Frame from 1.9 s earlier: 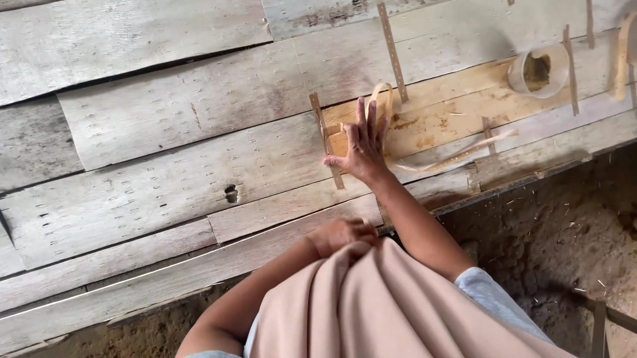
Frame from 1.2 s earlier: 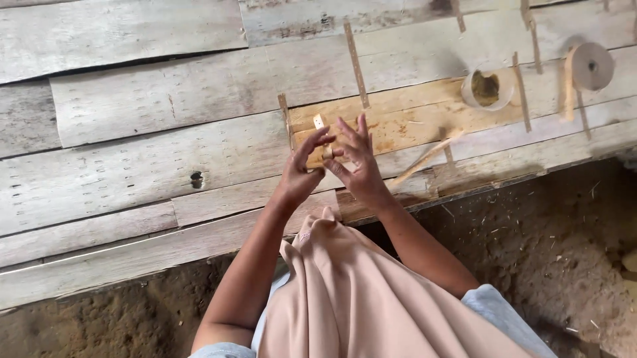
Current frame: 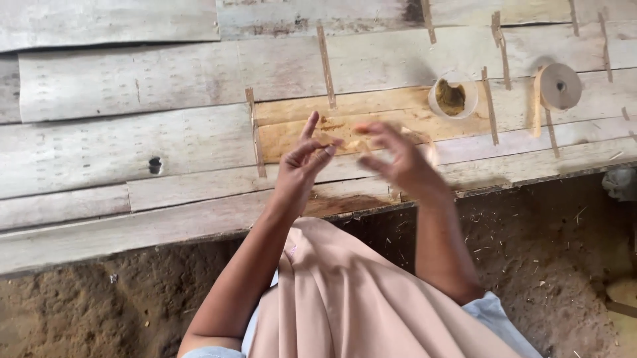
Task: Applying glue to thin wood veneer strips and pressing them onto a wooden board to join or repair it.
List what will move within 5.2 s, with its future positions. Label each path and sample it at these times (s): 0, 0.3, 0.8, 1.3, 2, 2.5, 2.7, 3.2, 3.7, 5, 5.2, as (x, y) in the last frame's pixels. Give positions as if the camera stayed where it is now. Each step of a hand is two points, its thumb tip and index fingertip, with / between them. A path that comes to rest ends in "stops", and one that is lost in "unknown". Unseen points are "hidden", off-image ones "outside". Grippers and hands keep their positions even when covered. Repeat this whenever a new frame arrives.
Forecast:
brown perforated tape strip: (383, 141) (379, 176) (457, 103) (445, 98) (442, 137) (416, 185) (401, 180) (369, 211) (325, 192) (352, 189) (351, 188)
left hand: (333, 147)/(339, 139) (367, 140)/(349, 78) (442, 117)/(442, 96) (444, 98)/(441, 111) (493, 67)/(494, 90) (428, 142)/(433, 135) (398, 190)/(393, 169) (311, 214)/(314, 201) (275, 195)/(274, 176) (284, 192)/(286, 195) (292, 201)/(284, 191)
right hand: (357, 164)/(356, 133) (367, 139)/(375, 147) (507, 62)/(506, 60) (541, 50)/(554, 39) (435, 126)/(436, 89) (424, 109)/(392, 124) (399, 97)/(385, 100) (337, 155)/(336, 155) (294, 165)/(293, 163) (307, 183)/(310, 182) (308, 182)/(310, 181)

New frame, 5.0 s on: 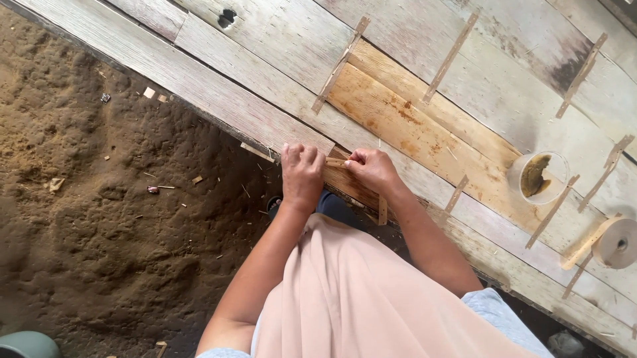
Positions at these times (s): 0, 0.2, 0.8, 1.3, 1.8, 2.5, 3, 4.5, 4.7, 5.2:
brown perforated tape strip: (382, 204) (382, 202) (379, 203) (372, 195) (378, 197) (342, 178) (349, 197) (401, 210) (405, 213) (391, 186)
left hand: (322, 158)/(323, 162) (323, 172)/(324, 157) (338, 180)/(332, 157) (337, 183)/(333, 161) (342, 177)/(338, 158) (336, 150)/(332, 148) (331, 171)/(340, 161) (383, 150)/(395, 125) (375, 159)/(387, 137) (407, 144)/(408, 142)
right hand: (347, 167)/(349, 167) (348, 166)/(349, 167) (344, 163)/(347, 166) (348, 157)/(350, 158) (373, 153)/(368, 143) (342, 175)/(342, 184) (342, 177)/(339, 186) (407, 195)/(394, 193) (415, 201)/(408, 198) (391, 181)/(390, 177)

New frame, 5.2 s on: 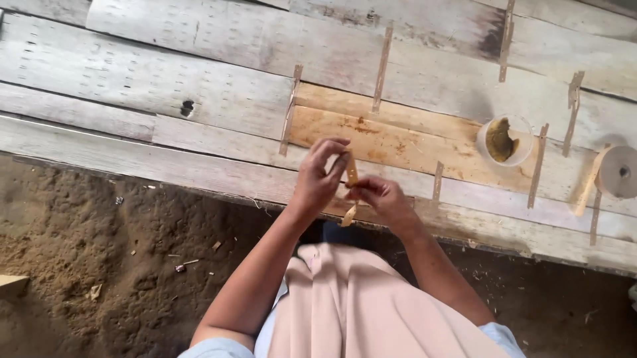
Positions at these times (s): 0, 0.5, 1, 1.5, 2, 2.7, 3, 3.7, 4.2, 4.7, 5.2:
brown perforated tape strip: (352, 197) (314, 213) (317, 217) (319, 218) (319, 222) (317, 232) (326, 238) (361, 221) (366, 218) (410, 200) (487, 161)
left hand: (350, 157)/(350, 156) (314, 172)/(312, 170) (324, 176)/(321, 173) (325, 174)/(327, 169) (330, 189)/(333, 170) (324, 215)/(332, 172) (320, 215)/(330, 173) (320, 213)/(333, 171) (357, 179)/(367, 158) (396, 209)/(400, 210) (469, 161)/(462, 175)
right hand: (354, 193)/(352, 189) (313, 225)/(313, 234) (315, 226)/(311, 234) (317, 223)/(313, 234) (318, 221)/(314, 230) (324, 222)/(322, 229) (325, 221)/(326, 228) (375, 189)/(373, 194) (388, 209)/(388, 203) (457, 199)/(469, 188) (575, 170)/(596, 155)

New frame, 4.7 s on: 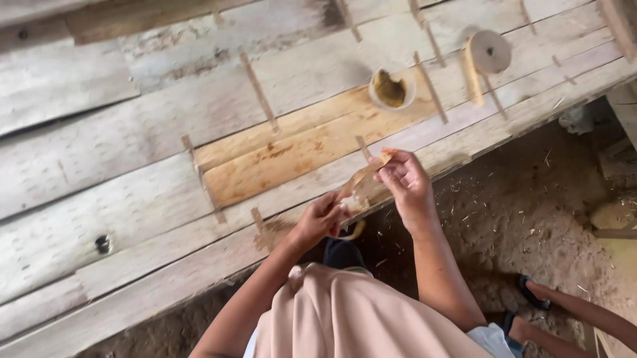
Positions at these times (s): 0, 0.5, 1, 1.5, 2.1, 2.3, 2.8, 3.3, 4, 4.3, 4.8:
brown perforated tape strip: (348, 191) (392, 102) (388, 99) (386, 116) (421, 160) (414, 199) (392, 209) (382, 210) (377, 204) stops
left hand: (345, 203)/(350, 199) (378, 112)/(382, 126) (381, 107)/(386, 120) (429, 60)/(442, 84) (426, 185)/(419, 164) (408, 179)/(377, 159) (367, 187)/(366, 169) (363, 164)/(359, 163) (357, 164)/(353, 164) (357, 164)/(349, 157) (370, 175)/(362, 159)
right hand: (381, 169)/(385, 150) (466, 58)/(473, 34) (393, 123)/(390, 84) (387, 132)/(377, 104) (401, 110)/(391, 99) (394, 146)/(388, 140) (390, 199)/(386, 192) (384, 207)/(381, 208) (378, 205)/(377, 208) stops

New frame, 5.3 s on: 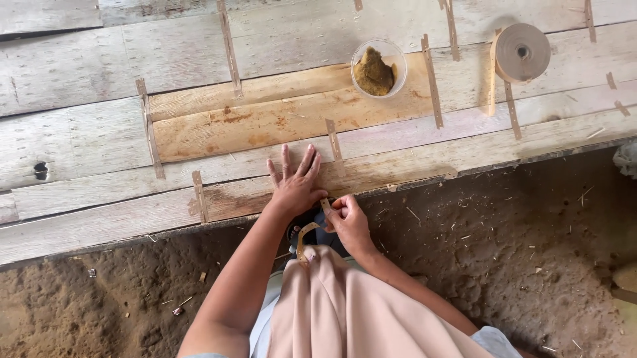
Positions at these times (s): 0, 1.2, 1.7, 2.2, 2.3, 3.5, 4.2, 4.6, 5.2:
brown perforated tape strip: (313, 225) (387, 191) (390, 186) (374, 156) (371, 155) (259, 163) (430, 167) (468, 160) (437, 127)
clear plastic cup with yellow sponge: (378, 69) (378, 69) (378, 69) (378, 69) (378, 69) (243, 129) (235, 147) stops
roll of brown paper tape: (522, 53) (522, 53) (522, 53) (522, 53) (522, 53) (522, 53) (522, 53) (524, 95) (376, 104)
left hand: (327, 196)/(318, 157) (322, 156)/(318, 132) (350, 132)/(340, 105) (376, 168)/(375, 127) (381, 175)/(373, 140) (251, 151)/(247, 119) (430, 174)/(436, 150) (484, 159)/(481, 135) (437, 135)/(434, 100)
right hand: (326, 210)/(332, 207) (388, 170)/(392, 159) (398, 166)/(403, 153) (388, 146)/(395, 126) (386, 140)/(393, 120) (275, 118)/(272, 109) (447, 131)/(448, 132) (472, 112)/(489, 102) (361, 142)/(367, 121)

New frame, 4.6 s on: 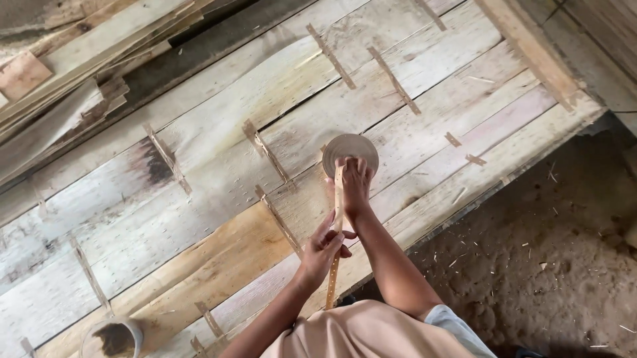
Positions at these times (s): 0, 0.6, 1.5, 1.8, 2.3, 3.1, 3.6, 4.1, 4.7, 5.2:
brown perforated tape strip: (336, 234) (251, 267) outside outside (56, 339) outside outside outside outside outside
roll of brown paper tape: (350, 160) (206, 242) outside stops
left hand: (341, 237)/(334, 209) (254, 274)/(237, 241) outside outside outside outside outside outside outside outside
right hand: (328, 178)/(336, 164) (231, 263)/(218, 252) outside outside (95, 235)/(111, 217) outside/(84, 348) outside outside outside outside

